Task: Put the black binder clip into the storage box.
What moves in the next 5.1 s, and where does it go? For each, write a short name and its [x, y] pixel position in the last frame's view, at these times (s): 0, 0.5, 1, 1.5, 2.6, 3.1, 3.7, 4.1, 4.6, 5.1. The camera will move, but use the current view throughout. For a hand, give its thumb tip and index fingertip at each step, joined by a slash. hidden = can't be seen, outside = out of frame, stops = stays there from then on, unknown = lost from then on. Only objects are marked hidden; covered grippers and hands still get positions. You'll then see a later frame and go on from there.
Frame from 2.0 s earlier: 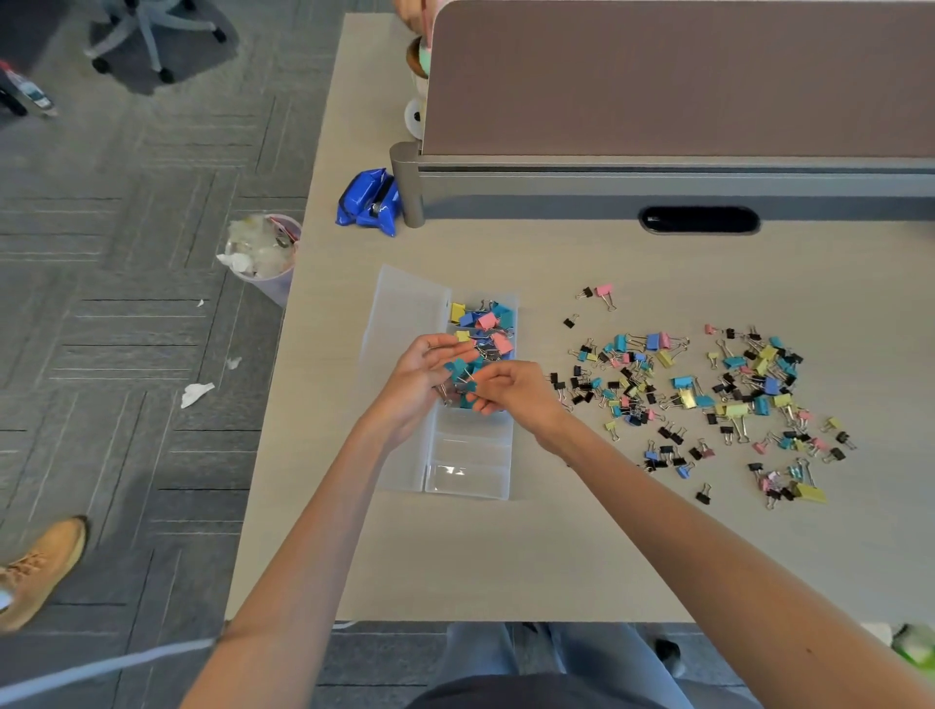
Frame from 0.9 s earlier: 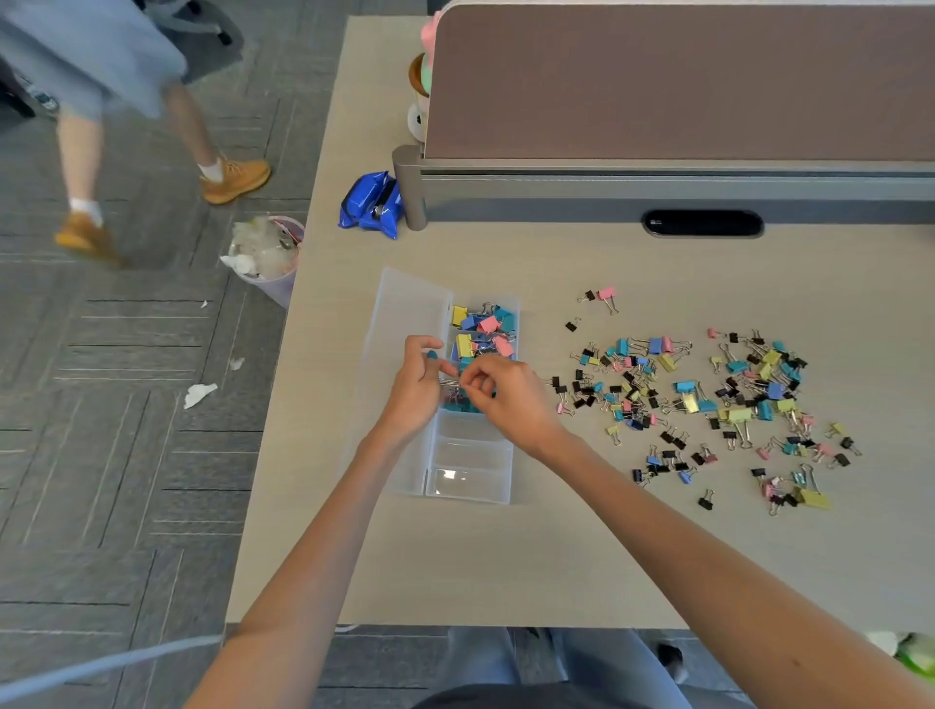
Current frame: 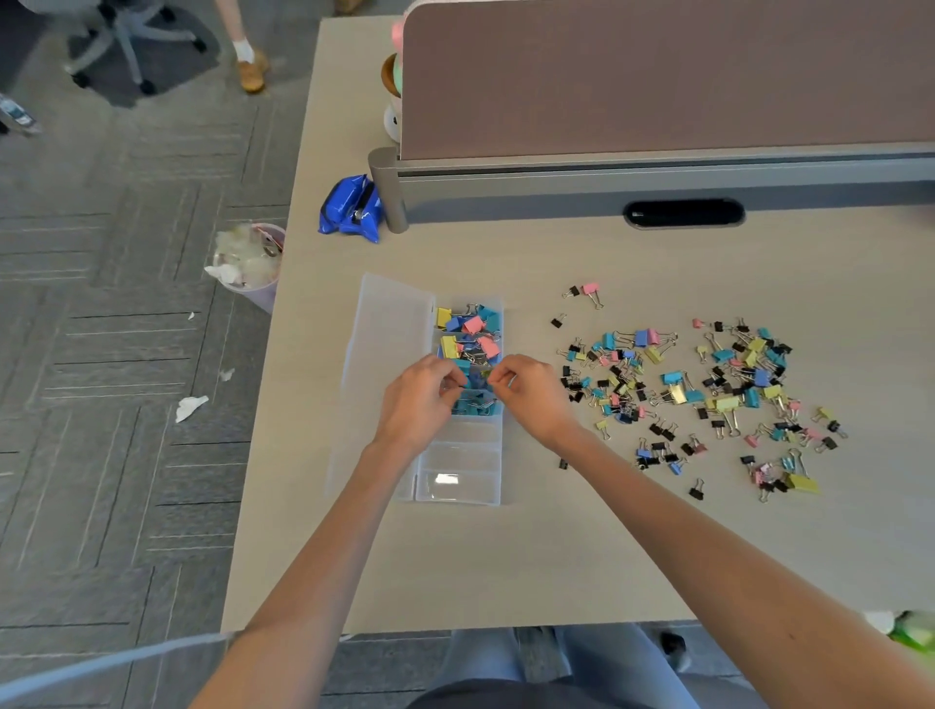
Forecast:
pink binder clip: [590, 288] [590, 288] [590, 288] [590, 288] [590, 288] [599, 286] [631, 306] [656, 353] hidden hidden
blue binder clip: [641, 338] [641, 338] [641, 338] [638, 334] [593, 296] hidden hidden hidden hidden hidden
left hand: [457, 390]/[462, 383] [567, 392]/[575, 390] [632, 375]/[640, 371] [637, 340]/[642, 316] [606, 296]/[606, 287] [601, 280]/[587, 274] [633, 303]/[652, 307] [664, 352]/[684, 351] [692, 400]/[678, 378] [681, 379]/[670, 371]
right hand: [497, 384]/[492, 383] [612, 384]/[607, 384] [698, 380]/[690, 376] [667, 366]/[666, 321] [659, 353]/[661, 338] [666, 351]/[667, 343] [704, 311]/[694, 312] [726, 328]/[732, 334] [736, 384]/[750, 401] [687, 391]/[712, 386]

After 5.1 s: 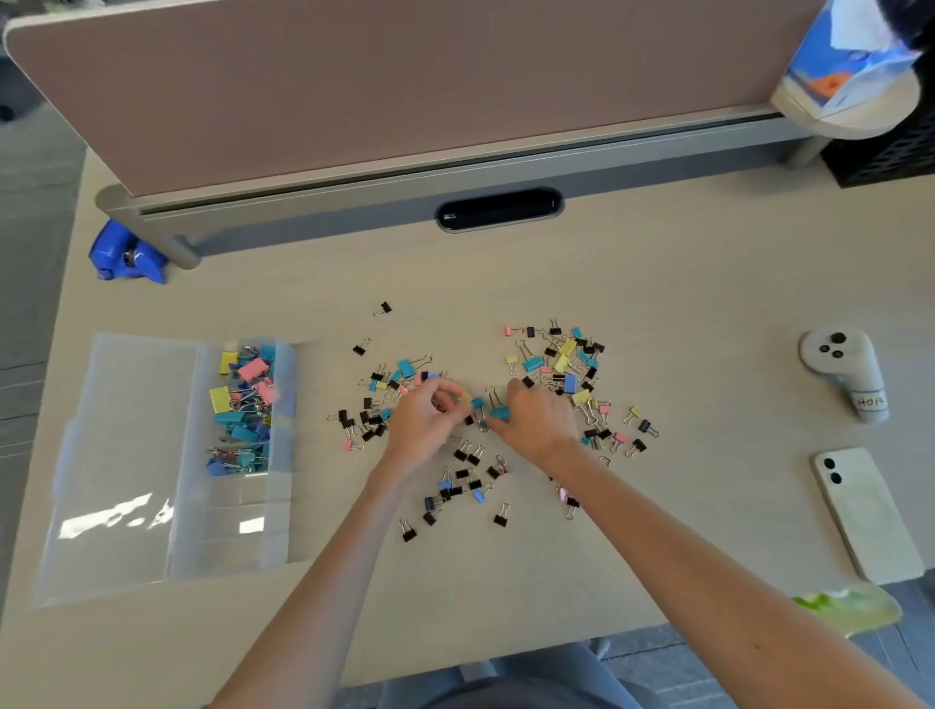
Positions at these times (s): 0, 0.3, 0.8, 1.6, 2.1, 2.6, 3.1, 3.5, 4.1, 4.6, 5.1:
yellow binder clip: [463, 401] [445, 390] hidden hidden hidden hidden hidden hidden hidden hidden hidden
teal binder clip: [478, 403] [478, 403] [476, 399] [470, 379] [345, 404] [211, 470] [220, 485] hidden hidden hidden hidden
teal binder clip: [500, 412] [501, 399] [502, 399] [504, 398] [387, 420] [249, 472] [243, 494] [225, 497] hidden hidden hidden
left hand: [472, 401]/[463, 394] [445, 382]/[455, 388] [464, 389]/[464, 393] [472, 377]/[449, 398] [335, 410]/[345, 397] [187, 482]/[202, 462] [200, 495]/[209, 464] [167, 478]/[165, 502] [153, 476]/[160, 489] [159, 460]/[166, 476] [161, 476]/[155, 455]
right hand: [486, 411]/[516, 401] [495, 398]/[516, 400] [522, 397]/[535, 407] [504, 401]/[511, 408] [393, 420]/[393, 418] [246, 481]/[258, 468] [235, 495]/[253, 464] [238, 487]/[226, 475] [239, 499]/[214, 497] [194, 480]/[189, 501] [247, 483]/[246, 493]

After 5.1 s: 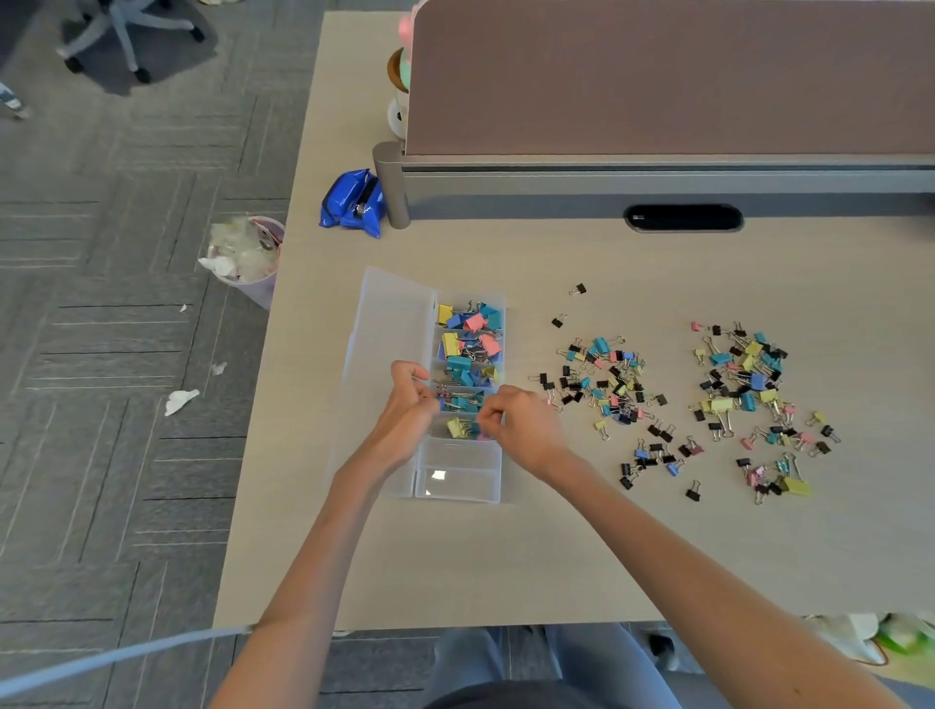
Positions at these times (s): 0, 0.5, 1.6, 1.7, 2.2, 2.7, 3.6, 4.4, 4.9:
left hand: [429, 397]/[429, 378] [454, 435]/[486, 392] [462, 427]/[487, 395] [477, 418]/[501, 398] [614, 400]/[631, 395] [705, 389]/[719, 387] [718, 355]/[737, 338] [710, 329]/[724, 329] [762, 369]/[775, 360]
right hand: [487, 419]/[484, 429] [527, 397]/[517, 395] [540, 408]/[527, 403] [546, 404]/[533, 398] [673, 396]/[660, 388] [773, 401]/[762, 396] [749, 359]/[754, 341] [763, 355]/[749, 341] [819, 376]/[814, 358]

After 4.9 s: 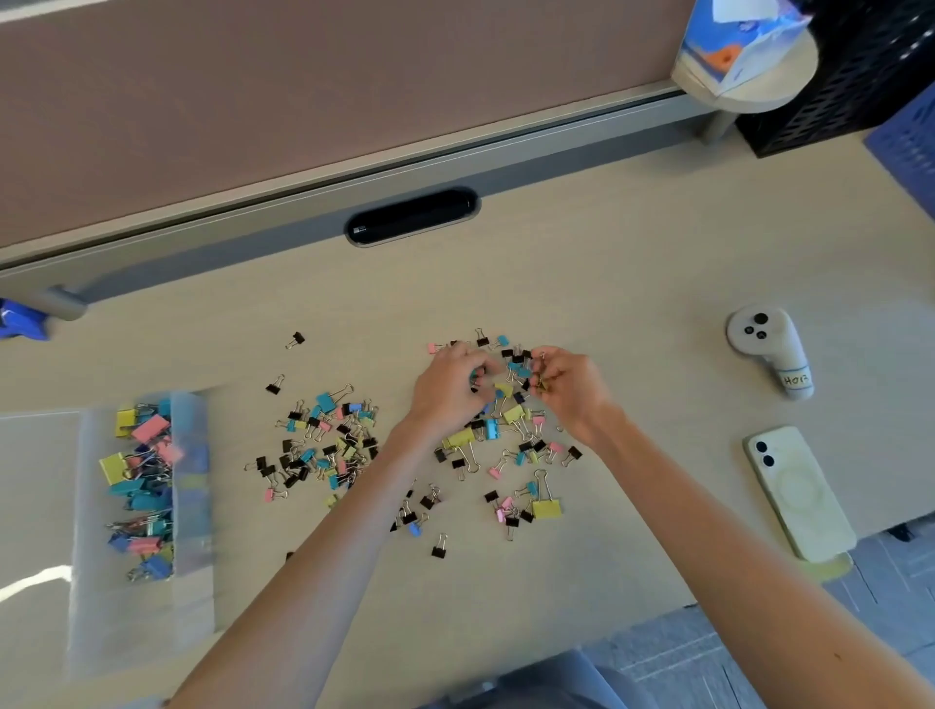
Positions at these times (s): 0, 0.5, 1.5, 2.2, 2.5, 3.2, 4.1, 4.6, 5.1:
blue binder clip: [488, 403] [488, 403] [488, 403] [484, 402] [483, 397] [372, 411] [92, 568] [133, 575] [139, 576]
teal binder clip: [491, 428] [491, 428] [491, 428] [491, 428] [494, 429] [404, 417] [132, 539] [125, 557] hidden
left hand: [493, 387]/[502, 373] [518, 383]/[505, 373] [464, 369]/[480, 391] [483, 411]/[492, 386] [484, 403]/[488, 390] [369, 422]/[375, 404] [97, 588]/[93, 559] [101, 585]/[104, 555] [21, 576]/[32, 532]
right hand: [545, 382]/[532, 365] [556, 417]/[542, 404] [531, 398]/[517, 390] [512, 419]/[517, 418] [500, 435]/[497, 409] [403, 425]/[412, 403] [130, 555]/[139, 526] [114, 558]/[140, 538] [128, 520]/[117, 516]

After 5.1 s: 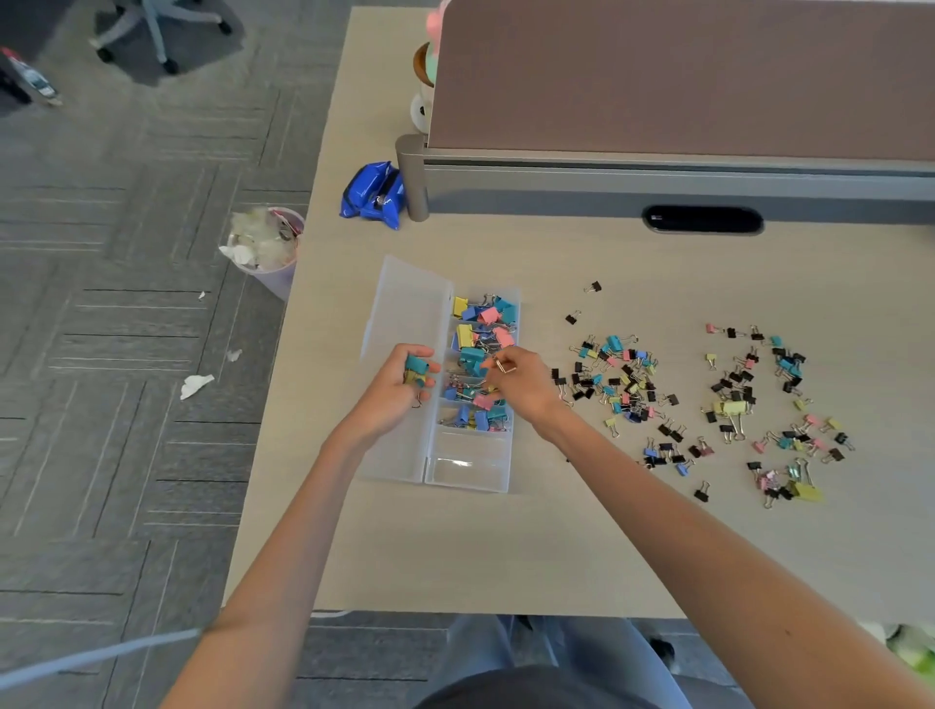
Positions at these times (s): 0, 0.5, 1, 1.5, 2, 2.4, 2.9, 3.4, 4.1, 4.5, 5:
left hand: [411, 386]/[429, 355] [432, 369]/[437, 366] [465, 376]/[460, 391] [417, 367]/[426, 351] [432, 385]/[435, 365] [457, 408]/[466, 391] [481, 416]/[491, 409] [506, 404]/[504, 398] [698, 420]/[700, 420] [718, 427]/[767, 397] [733, 417]/[756, 408]
right hand: [492, 372]/[483, 367] [492, 375]/[477, 370] [491, 389]/[483, 372] [492, 400]/[479, 394] [487, 397]/[473, 397] [495, 403]/[483, 398] [529, 395]/[521, 395] [557, 405]/[550, 406] [753, 438]/[747, 437] [797, 481]/[825, 464] [792, 484]/[804, 473]

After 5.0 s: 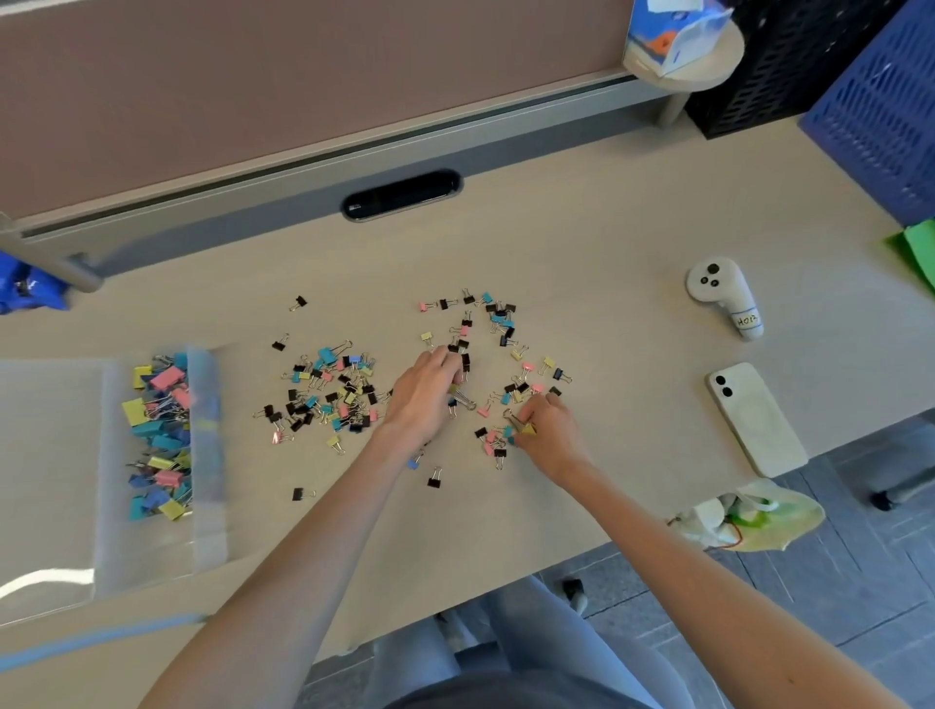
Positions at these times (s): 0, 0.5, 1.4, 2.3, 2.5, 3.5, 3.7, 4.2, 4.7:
large yellow binder clip: [526, 428] [455, 413] [193, 438] [181, 424] stops
large pale yellow binder clip: [453, 395] [387, 374] [105, 480] [110, 386] [117, 388] [153, 401] stops
heap of small binder clips: [329, 395] [329, 395] [329, 395] [329, 395] [329, 395] [329, 395] [329, 395] [354, 398] [392, 400]
left hand: [445, 394]/[459, 379] [378, 373]/[385, 365] [87, 482]/[91, 468] [102, 400]/[123, 393] [133, 387]/[159, 380] [286, 353]/[291, 321] [313, 325]/[302, 286] [331, 370]/[323, 329] [373, 379]/[362, 341]
right hand: [514, 438]/[523, 424] [448, 402]/[453, 397] [169, 432]/[188, 416] [195, 407]/[194, 399] [211, 406]/[211, 401] [342, 350]/[334, 350] [380, 342]/[372, 343] [437, 344]/[425, 345] [464, 345]/[465, 311]

